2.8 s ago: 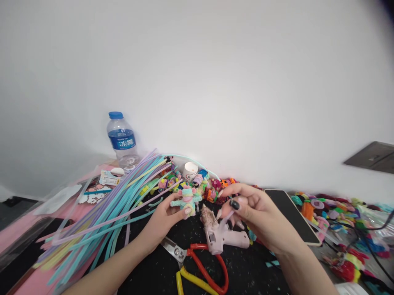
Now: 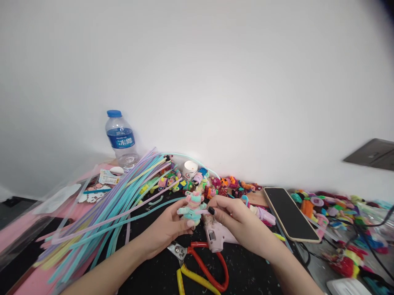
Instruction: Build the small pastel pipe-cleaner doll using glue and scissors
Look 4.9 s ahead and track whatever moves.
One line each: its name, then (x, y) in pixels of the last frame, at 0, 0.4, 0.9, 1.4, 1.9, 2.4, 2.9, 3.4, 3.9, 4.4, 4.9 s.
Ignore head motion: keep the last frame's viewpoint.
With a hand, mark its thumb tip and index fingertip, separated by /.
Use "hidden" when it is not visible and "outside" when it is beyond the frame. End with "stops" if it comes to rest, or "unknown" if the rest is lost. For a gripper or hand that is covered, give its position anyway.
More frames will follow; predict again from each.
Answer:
pastel pipe-cleaner doll: (193, 211) (193, 209) (195, 208) (195, 206) (195, 207) (196, 209) (196, 206) (196, 209) (193, 200) (193, 201) (194, 203)
left hand: (196, 221)/(197, 200) (195, 218)/(196, 205) (192, 212)/(194, 203) (191, 210)/(194, 199) (190, 215)/(195, 204) (193, 215)/(197, 204) (191, 211)/(196, 203) (192, 213)/(197, 203) (186, 204)/(191, 202) (190, 208)/(193, 202) (191, 210)/(193, 201)
right hand: (212, 209)/(212, 221) (204, 213)/(196, 218) (207, 213)/(206, 221) (210, 209)/(214, 218) (213, 211)/(218, 220) (212, 211)/(216, 224) (215, 211)/(216, 221) (213, 213)/(216, 224) (212, 206)/(212, 216) (211, 208)/(213, 217) (211, 210)/(216, 221)

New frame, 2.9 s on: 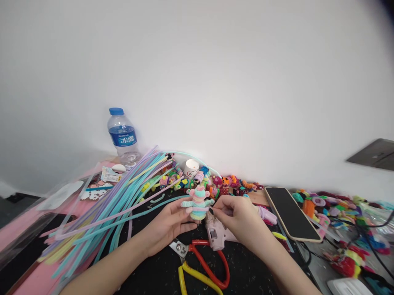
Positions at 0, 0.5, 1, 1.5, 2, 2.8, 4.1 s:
pastel pipe-cleaner doll: (198, 204) (198, 206) (195, 198) (195, 199) (196, 201) (196, 196) (198, 203)
left hand: (193, 209)/(198, 201) (194, 211)/(199, 201) (188, 202)/(193, 200) (192, 206)/(194, 200) (192, 208)/(195, 199) (190, 202)/(194, 190) (193, 211)/(198, 202)

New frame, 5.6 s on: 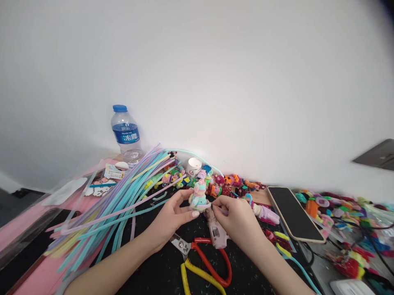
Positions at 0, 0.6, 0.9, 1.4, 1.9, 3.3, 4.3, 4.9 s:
pastel pipe-cleaner doll: (199, 197) (199, 199) (198, 200) (200, 201) (193, 190) (195, 193) (201, 198) (200, 198)
pink hot glue gun: (218, 231) (218, 231) (218, 231) (218, 231) (218, 231) (218, 231) (233, 235) (235, 234)
short lilac pipe cleaner: (206, 206) (209, 216) (209, 211) (217, 204) (224, 197) (229, 209) (243, 219) (243, 219)
left hand: (199, 212)/(197, 193) (199, 208)/(197, 197) (196, 207)/(197, 196) (196, 212)/(199, 197) (187, 196)/(188, 191) (191, 201)/(193, 190) (197, 206)/(197, 198) (196, 206)/(196, 198)
right hand: (217, 205)/(214, 212) (216, 209)/(216, 218) (215, 209)/(214, 217) (214, 211)/(216, 219) (234, 198)/(234, 207) (248, 225)/(229, 210) (226, 238)/(232, 247) (227, 236)/(238, 247)

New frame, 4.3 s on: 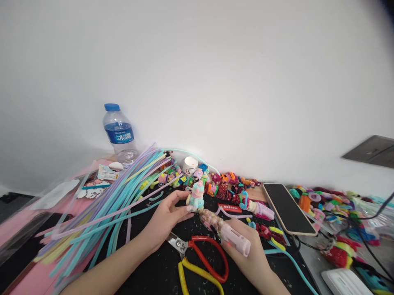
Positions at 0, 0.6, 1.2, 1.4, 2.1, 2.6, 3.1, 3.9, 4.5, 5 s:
pastel pipe-cleaner doll: (197, 197) (196, 197) (196, 196) (197, 197) (197, 197) (196, 196) (195, 197) (186, 184) (191, 188) (193, 190)
pink hot glue gun: (228, 233) (230, 231) (232, 228) (233, 228) (235, 227) (238, 226) (237, 225) (209, 235) stops
short lilac pipe cleaner: (234, 216) (234, 216) (234, 216) (234, 216) (234, 216) (234, 216) (234, 216) (234, 216) (217, 215) (217, 187)
left hand: (193, 205)/(193, 197) (192, 205)/(192, 197) (190, 204)/(192, 193) (190, 204)/(192, 192) (190, 203)/(191, 190) (188, 203)/(190, 191) (188, 204)/(190, 197) (178, 197)/(179, 187) (184, 200)/(184, 192) (185, 200)/(187, 185)
right hand: (222, 235)/(227, 244) (223, 233)/(233, 244) (225, 232)/(236, 243) (226, 232)/(235, 243) (227, 232)/(228, 236) (228, 231)/(222, 222) (228, 231)/(224, 227) (230, 249)/(211, 221) (225, 206)/(220, 210) (225, 190)/(213, 186)

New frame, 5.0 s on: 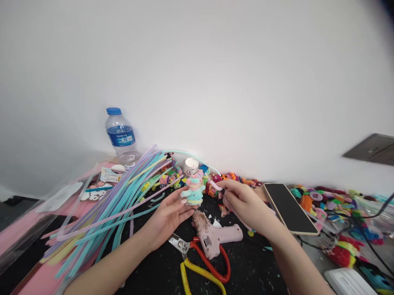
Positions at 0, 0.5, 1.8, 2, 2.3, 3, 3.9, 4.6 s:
pastel pipe-cleaner doll: (194, 191) (198, 195) (200, 200) (198, 198) (198, 199) (197, 200) (199, 206) (197, 197)
short lilac pipe cleaner: (217, 187) (218, 196) (204, 211) (209, 207) (213, 208) (214, 210) hidden (218, 208)
left hand: (186, 201)/(188, 186) (192, 205)/(193, 190) (196, 211)/(196, 195) (193, 207)/(193, 194) (193, 206)/(193, 194) (191, 208)/(194, 192) (194, 212)/(197, 199) (192, 204)/(195, 192)
right hand: (225, 190)/(214, 187) (226, 200)/(213, 200) (210, 213)/(211, 214) (214, 210)/(213, 212) (217, 209)/(214, 216) (217, 211)/(216, 220) (216, 216)/(216, 225) (220, 210)/(216, 218)

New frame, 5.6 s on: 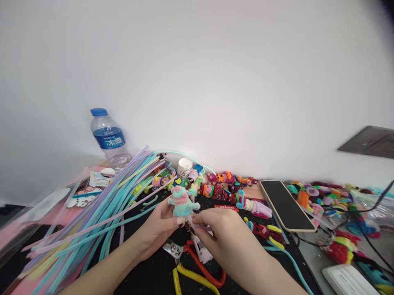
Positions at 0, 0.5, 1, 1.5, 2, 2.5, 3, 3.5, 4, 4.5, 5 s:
pastel pipe-cleaner doll: (182, 203) (181, 201) (181, 202) (184, 205) (187, 209) (187, 212) (188, 215) (188, 209) (183, 201) (184, 203) (193, 203)
short lilac pipe cleaner: (192, 225) (189, 233) (185, 235) (198, 221) (197, 225) (197, 228) (196, 232) (196, 226) hidden hidden hidden
left hand: (186, 218)/(187, 198) (181, 215)/(186, 201) (180, 218)/(187, 201) (188, 219)/(188, 200) (190, 226)/(190, 207) (188, 230)/(191, 210) (190, 232)/(192, 214) (192, 227)/(193, 205) (188, 214)/(187, 195) (190, 215)/(186, 199) (189, 214)/(192, 199)
right hand: (199, 224)/(199, 236) (198, 244)/(195, 246) (195, 253)/(195, 255) (214, 225)/(215, 229) (206, 219)/(201, 229) (209, 219)/(210, 232) (211, 222)/(217, 236) (207, 220)/(212, 232) (203, 212)/(198, 218) (200, 213)/(197, 223) (211, 209)/(209, 221)

